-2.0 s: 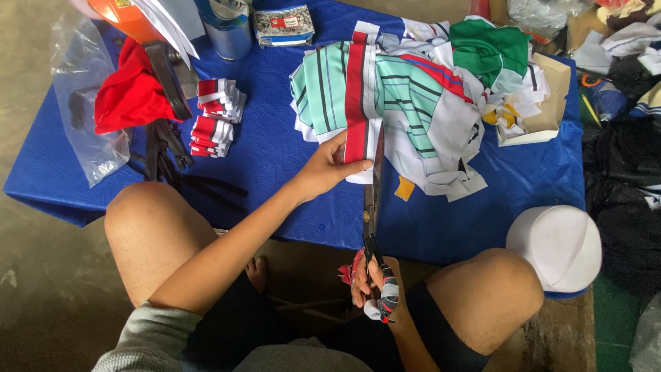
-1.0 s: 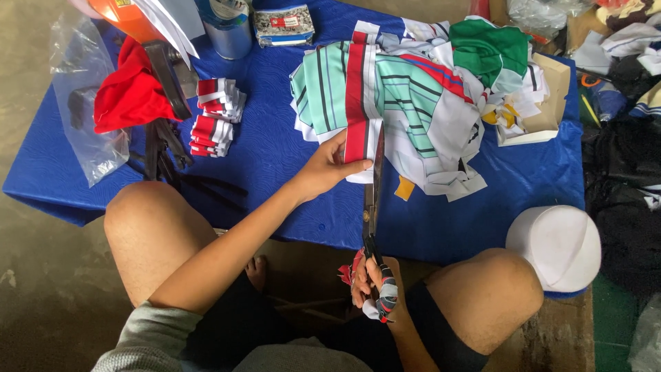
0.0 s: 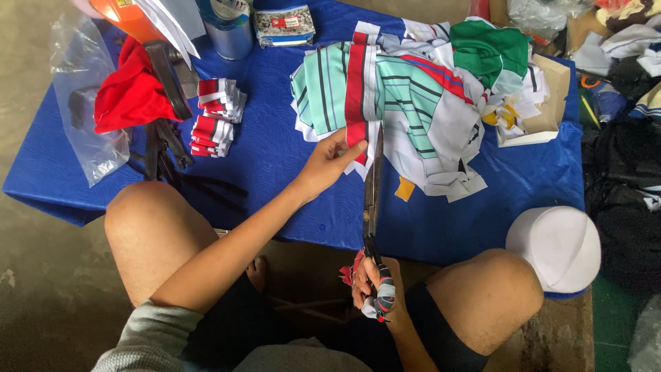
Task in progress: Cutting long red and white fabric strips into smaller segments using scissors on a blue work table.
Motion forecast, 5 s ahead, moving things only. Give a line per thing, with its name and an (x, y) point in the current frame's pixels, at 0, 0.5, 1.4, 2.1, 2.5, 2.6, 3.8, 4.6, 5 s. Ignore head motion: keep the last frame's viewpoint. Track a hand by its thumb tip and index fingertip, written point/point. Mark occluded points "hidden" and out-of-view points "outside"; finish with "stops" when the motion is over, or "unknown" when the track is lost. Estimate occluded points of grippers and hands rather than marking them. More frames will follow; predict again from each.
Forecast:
left hand: (365, 143)/(345, 157) (367, 154)/(373, 146) (368, 154)/(374, 142) (368, 152)/(372, 147) (370, 152)/(368, 151) (371, 152)/(364, 156) (370, 155)/(375, 145) stops
right hand: (386, 280)/(366, 284) (374, 263)/(363, 282) (372, 259)/(364, 281) (389, 289)/(389, 294) (384, 270)/(367, 282) (379, 263)/(366, 281) (372, 264)/(362, 284) stops

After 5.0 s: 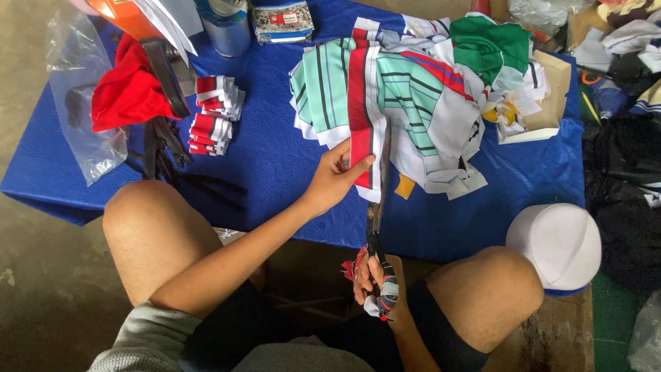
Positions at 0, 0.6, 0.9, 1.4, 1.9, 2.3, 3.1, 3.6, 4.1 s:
left hand: (372, 158)/(376, 142) (371, 159)/(375, 141) (368, 152)/(364, 161) (367, 152)/(369, 157) (371, 161)/(375, 160) stops
right hand: (372, 260)/(363, 278) (385, 283)/(369, 278) (385, 274)/(371, 276) (373, 263)/(363, 282) (374, 262)/(363, 280) (373, 260)/(365, 279) (389, 276)/(382, 289) (388, 280)/(385, 291) (386, 272)/(384, 292)

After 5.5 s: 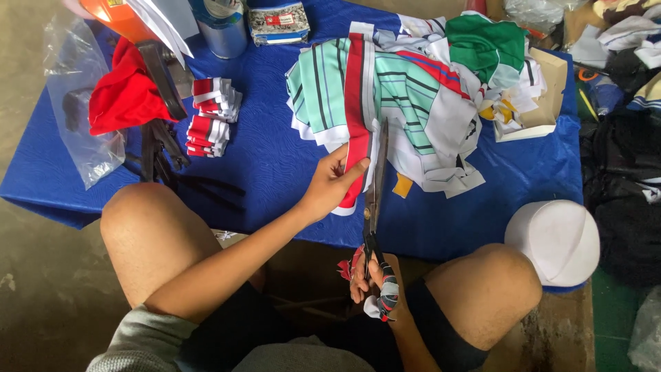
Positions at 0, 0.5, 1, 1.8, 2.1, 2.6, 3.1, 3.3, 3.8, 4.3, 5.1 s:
left hand: (366, 162)/(373, 147) (368, 167)/(371, 143) (368, 170)/(373, 149) (370, 169)/(374, 144) (369, 168)/(372, 143) (370, 169)/(373, 144) (371, 171)/(374, 145) (371, 171)/(375, 147) (372, 170)/(374, 143) (369, 164)/(368, 163) (368, 163)/(367, 166)
right hand: (371, 260)/(359, 283) (373, 264)/(362, 282) (372, 260)/(362, 278) (378, 257)/(366, 276) (369, 258)/(367, 270) (371, 261)/(362, 279) (374, 261)/(364, 278) (374, 258)/(368, 275) (390, 274)/(382, 288) (372, 260)/(360, 279) (368, 261)/(359, 278)

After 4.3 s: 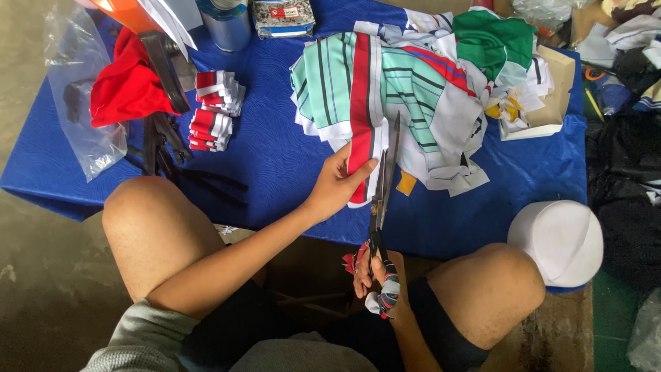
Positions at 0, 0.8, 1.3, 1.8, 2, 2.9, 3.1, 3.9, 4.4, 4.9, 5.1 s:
right hand: (374, 258)/(362, 276) (370, 258)/(361, 275) (370, 258)/(362, 276) (380, 259)/(366, 276) (381, 257)/(370, 275) (378, 257)/(368, 273) (385, 275)/(373, 277) (385, 260)/(373, 272) (387, 261)/(382, 285) (383, 264)/(379, 284) (372, 257)/(363, 275)

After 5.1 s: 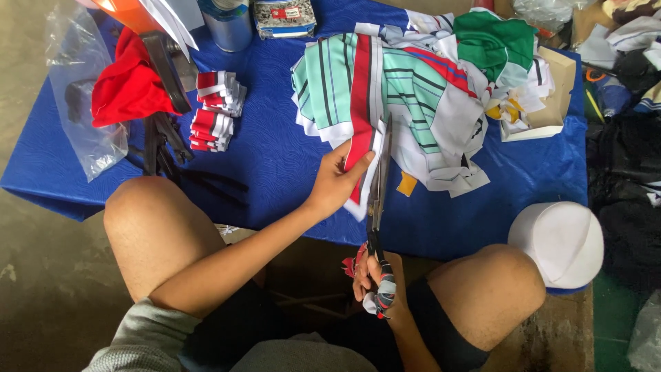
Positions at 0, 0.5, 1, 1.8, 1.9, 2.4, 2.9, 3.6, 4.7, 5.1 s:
left hand: (372, 154)/(373, 158) (377, 167)/(381, 157) (377, 166)/(375, 171) (375, 162)/(370, 171) (375, 161)/(374, 166) (375, 161)/(375, 165) (375, 161)/(375, 165) (372, 158)/(364, 169) (374, 163)/(377, 156) (375, 164)/(376, 161)

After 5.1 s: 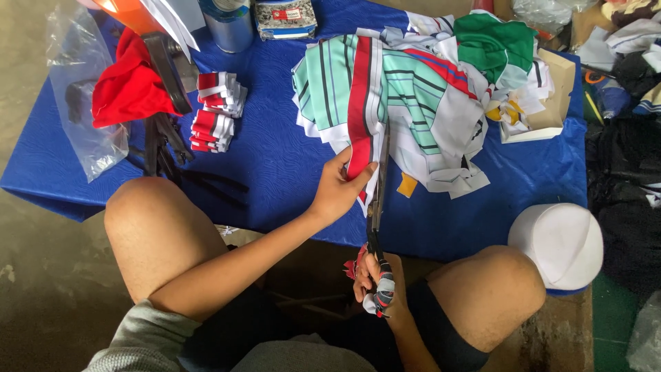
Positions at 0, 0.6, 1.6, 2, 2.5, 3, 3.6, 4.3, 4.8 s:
left hand: (375, 164)/(376, 161) (375, 163)/(374, 164) (377, 166)/(378, 152) (374, 156)/(376, 156) (372, 156)/(368, 168) (373, 158)/(369, 170) (375, 162)/(368, 174) (374, 160)/(369, 172) (378, 166)/(359, 182)
right hand: (376, 260)/(366, 275) (382, 267)/(378, 284) (375, 270)/(369, 275) (370, 260)/(383, 275) (370, 261)/(360, 279) stops

